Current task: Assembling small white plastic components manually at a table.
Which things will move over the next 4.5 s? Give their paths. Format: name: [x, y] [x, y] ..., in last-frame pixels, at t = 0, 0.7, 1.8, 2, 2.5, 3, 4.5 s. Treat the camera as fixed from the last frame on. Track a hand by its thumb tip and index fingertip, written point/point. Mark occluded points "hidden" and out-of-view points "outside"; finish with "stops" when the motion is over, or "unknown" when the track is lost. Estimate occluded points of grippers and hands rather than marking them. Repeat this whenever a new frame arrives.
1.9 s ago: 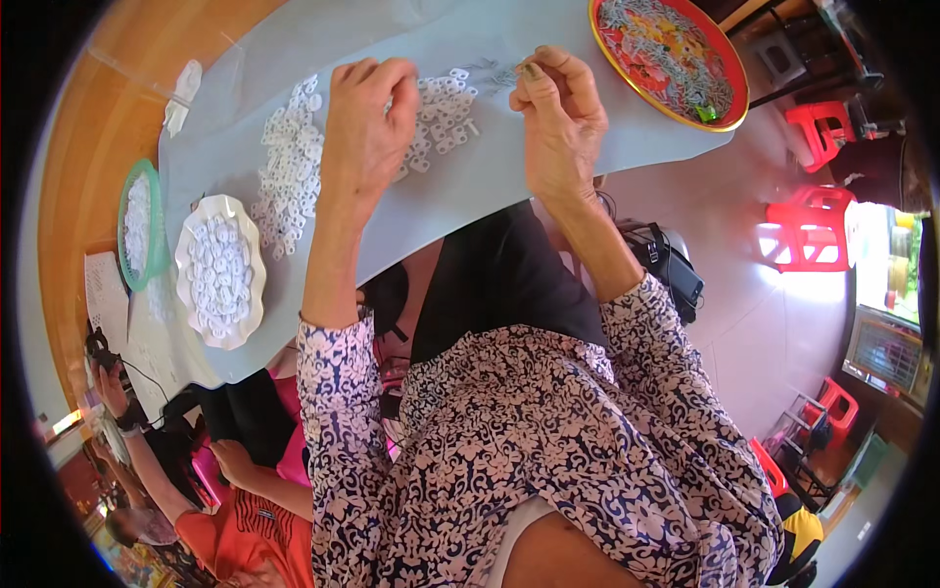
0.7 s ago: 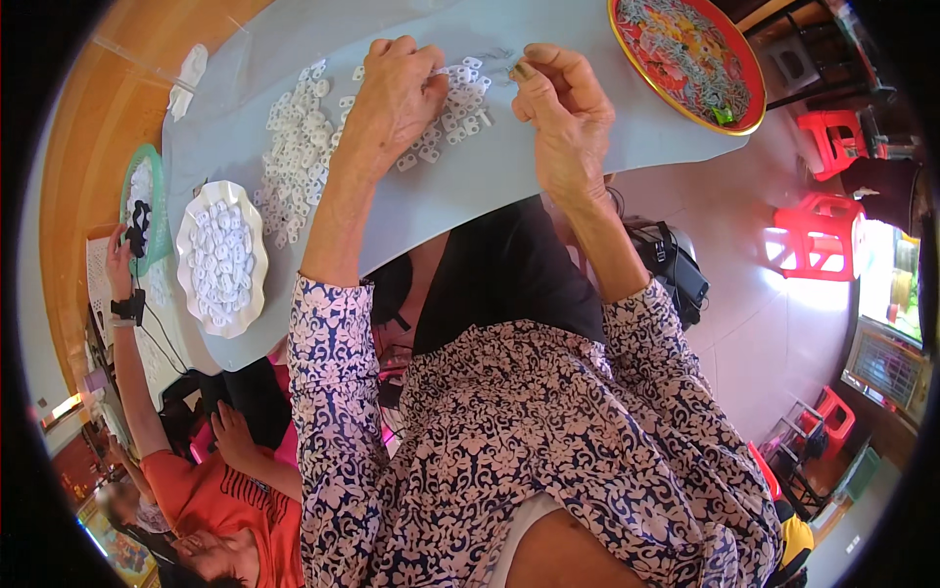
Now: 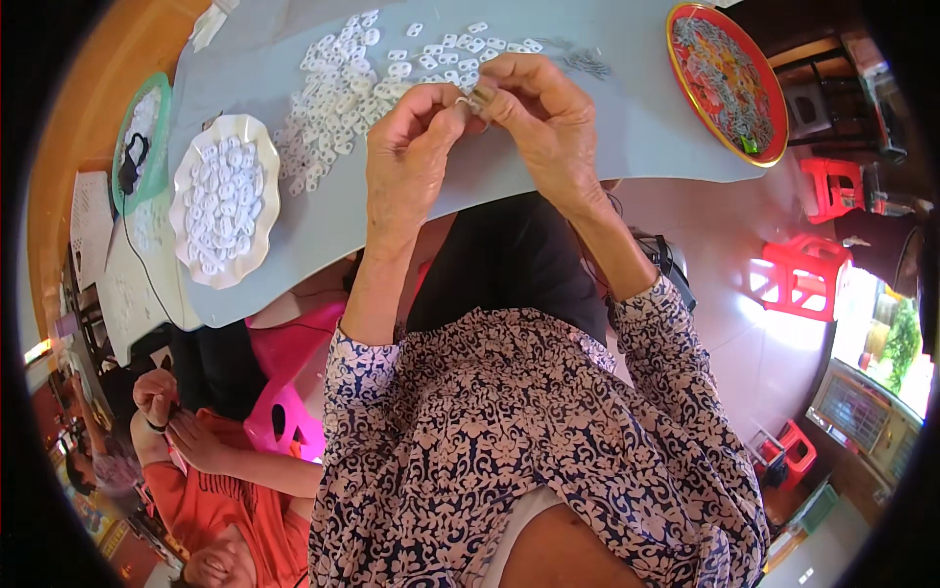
white plastic clip half: [468, 101] [461, 118] [459, 125] [460, 126] [460, 121] [463, 121] [464, 129]
small metal spring: [474, 94] [464, 104] [461, 109] [461, 112] [464, 108] [464, 105] [460, 112]
left hand: [459, 106]/[466, 103] [448, 123]/[450, 129] [452, 129]/[448, 141] [453, 129]/[452, 141] [451, 127]/[450, 138] [451, 125]/[459, 128] [452, 130]/[454, 139]
right hand: [482, 92]/[481, 73] [474, 103]/[473, 76] [474, 112]/[469, 94] [470, 114]/[465, 102] [475, 110]/[475, 91] [474, 109]/[470, 90] [462, 109]/[467, 112]

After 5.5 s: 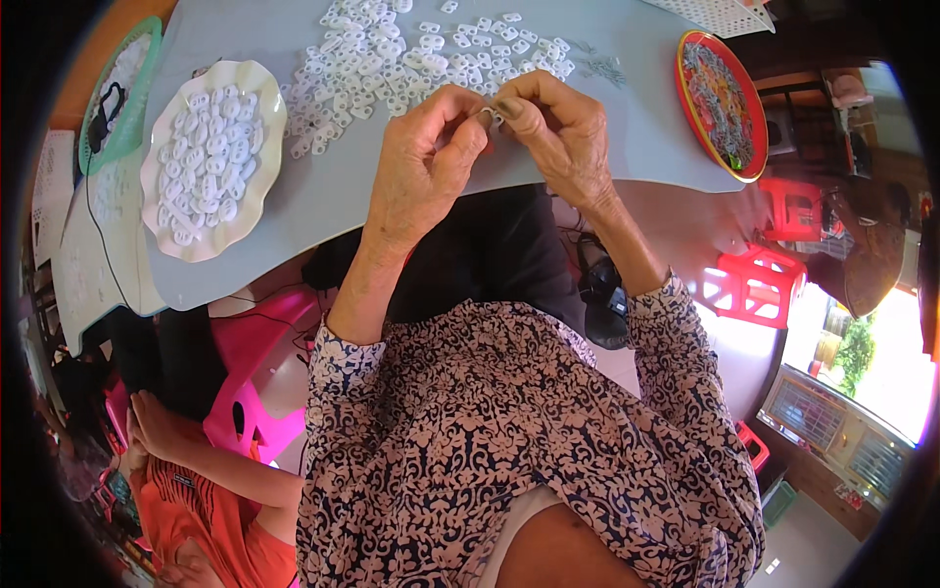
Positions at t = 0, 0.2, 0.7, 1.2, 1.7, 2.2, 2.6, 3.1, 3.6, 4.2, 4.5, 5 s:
white plastic clip half: [491, 115] [490, 113] [496, 93] [496, 89] [499, 93] [507, 93] stops
white plastic clip cover: hidden hidden hidden [447, 53] [490, 67] [502, 77] [501, 77] [498, 77] [501, 82] [495, 75] [496, 75] [503, 75]
left hand: [486, 119]/[486, 124] [488, 118]/[489, 119] [437, 70]/[442, 54] [431, 64]/[446, 42] [481, 62]/[488, 76] [488, 72]/[500, 64] [490, 81]/[492, 69] [489, 77]/[496, 70] [492, 84]/[498, 86] [481, 72]/[489, 75] [483, 68]/[492, 77] [494, 67]/[495, 84]
right hand: [494, 106]/[502, 109] [497, 106]/[503, 109] [502, 97]/[502, 89] [506, 97]/[498, 87] [510, 96]/[513, 64] [511, 94]/[501, 66] [506, 99]/[498, 80] [525, 88]/[517, 69] [523, 91]/[517, 73] stops

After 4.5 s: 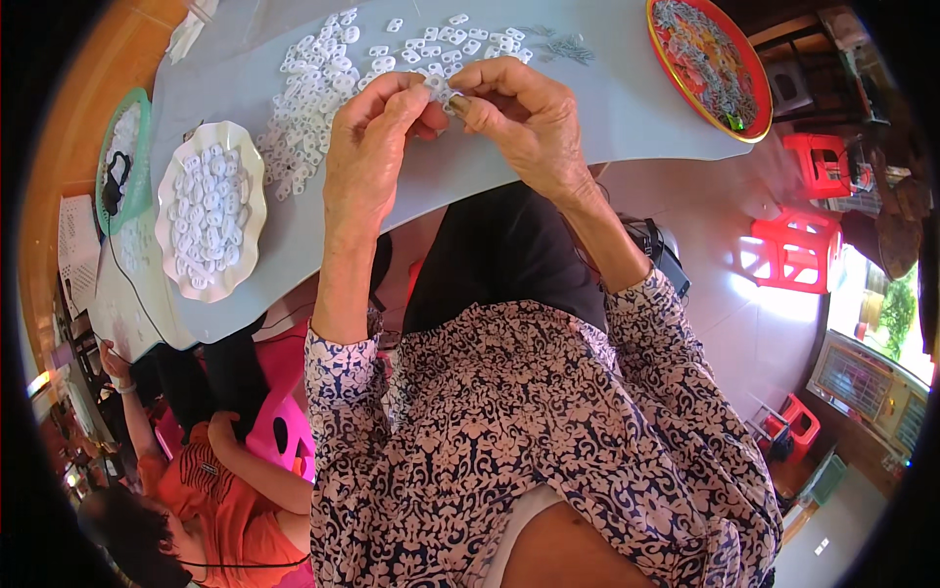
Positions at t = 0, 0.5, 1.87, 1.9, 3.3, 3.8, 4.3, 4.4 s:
white plastic clip cover: [436, 90] [443, 88] [456, 93] [457, 93] [469, 111] [464, 96] [460, 103] [458, 103]
left hand: [419, 88]/[435, 92] [428, 84]/[440, 98] [437, 87]/[432, 119] [437, 87]/[431, 119] [448, 103]/[453, 135] [448, 98]/[443, 125] stops
right hand: [463, 105]/[456, 84] [467, 104]/[462, 84] [452, 121]/[448, 80] [451, 121]/[449, 81] [453, 124]/[473, 105] [466, 106]/[462, 89] [466, 122]/[455, 95] [466, 123]/[455, 94]

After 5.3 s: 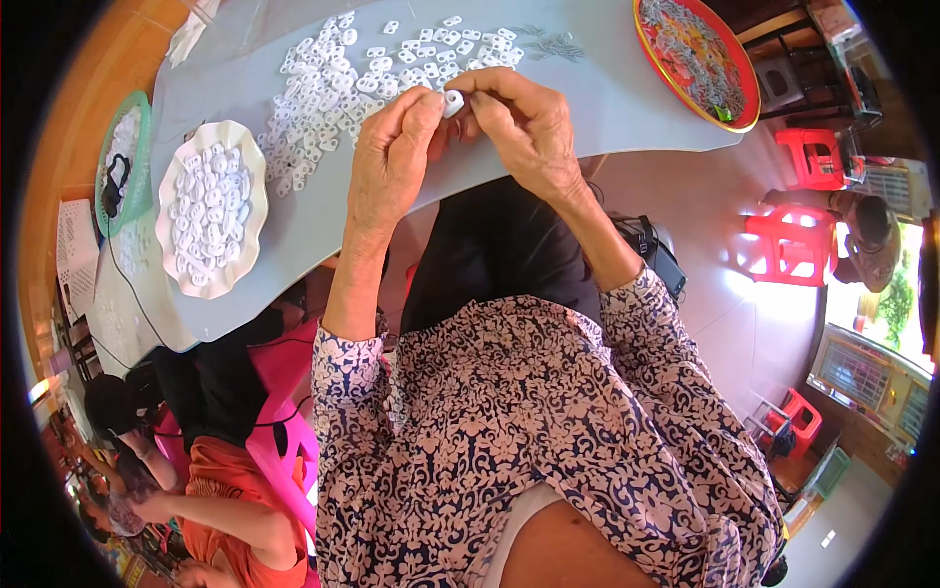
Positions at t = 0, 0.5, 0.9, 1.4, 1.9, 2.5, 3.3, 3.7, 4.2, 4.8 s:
white plastic clip half: [452, 103] [454, 100] [467, 104] [465, 106] [202, 179] hidden hidden hidden hidden hidden
white plastic clip cover: [452, 100] [454, 97] [467, 101] [464, 103] [201, 176] hidden hidden hidden hidden hidden
left hand: [434, 96]/[436, 129] [440, 101]/[440, 124] [445, 102]/[444, 122] [423, 114]/[437, 131] [448, 139]/[463, 148] [439, 148]/[442, 156] [409, 134]/[423, 159] [348, 140]/[374, 155] [307, 139]/[337, 152] [364, 165]/[360, 154]
right hand: [473, 100]/[456, 91] [473, 105]/[457, 87] [470, 119]/[460, 94] [468, 112]/[466, 94] [215, 175]/[209, 164] [358, 52]/[346, 46] [367, 104]/[368, 96] [358, 74]/[364, 69] [378, 103]/[381, 95] [417, 128]/[408, 114]

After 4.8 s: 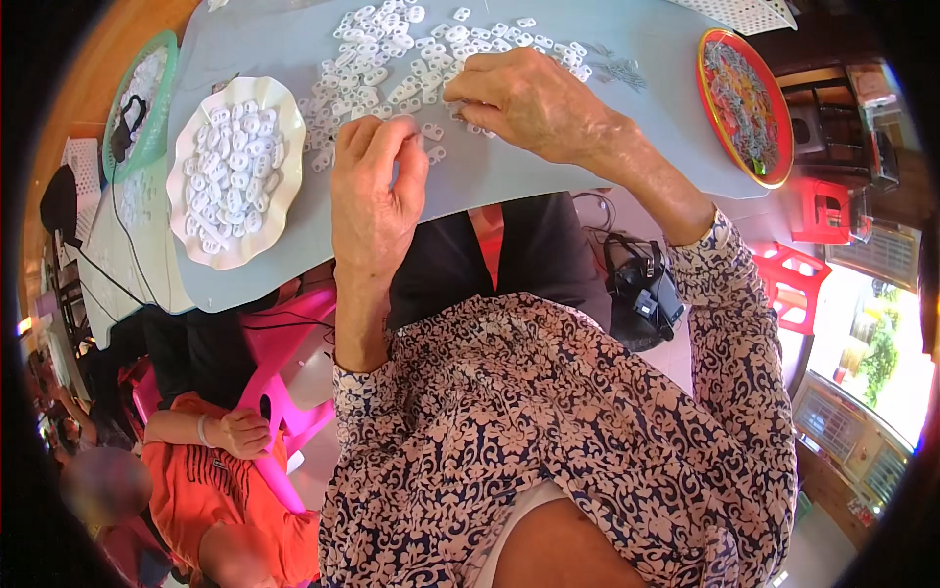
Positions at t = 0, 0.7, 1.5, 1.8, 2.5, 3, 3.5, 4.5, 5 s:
white plastic clip half: hidden [402, 113] [409, 110] [424, 104] [415, 115] [422, 118] [418, 121] [415, 116] [427, 104]
small metal spring: hidden hidden hidden hidden hidden hidden hidden [497, 35] [491, 105]
left hand: [410, 140]/[409, 128] [379, 153]/[377, 140] [387, 108]/[416, 126] [409, 105]/[427, 112] [404, 119]/[415, 110] [410, 122]/[420, 112] [408, 124]/[418, 114] [409, 124]/[416, 113] [417, 112]/[414, 104]
right hand: [467, 111]/[459, 95] [418, 109]/[406, 97] [430, 115]/[428, 98] [464, 106]/[452, 92] [602, 34]/[596, 31] [587, 38]/[591, 40] [562, 53]/[562, 49] [521, 39]/[515, 33] [510, 107]/[505, 98]

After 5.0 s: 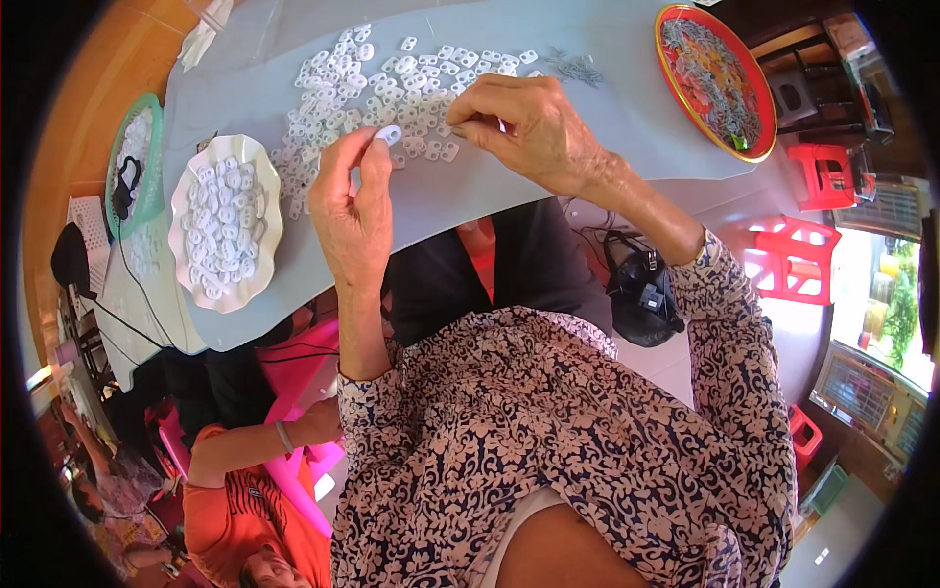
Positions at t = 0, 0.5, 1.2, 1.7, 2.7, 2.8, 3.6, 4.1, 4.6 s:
white plastic clip half: [388, 135] [394, 135] [434, 122] [430, 137] [444, 143] [440, 146] [441, 148] [444, 150] [449, 154]
small metal spring: [448, 126] [437, 141] [440, 118] [437, 131] hidden hidden hidden hidden hidden
left hand: [378, 145]/[377, 137] [382, 145]/[379, 135] [428, 129]/[423, 119] [413, 139]/[416, 127] [438, 145]/[447, 140] [438, 146]/[447, 139] [430, 146]/[438, 148] [436, 146]/[443, 149] [442, 149]/[451, 154]
right hand: [468, 124]/[461, 117] [458, 148]/[447, 134] [454, 123]/[444, 112] [459, 127]/[453, 123] [500, 75]/[512, 71] [503, 75]/[514, 71] [464, 143]/[449, 133] [462, 141]/[453, 127] [463, 149]/[450, 133]

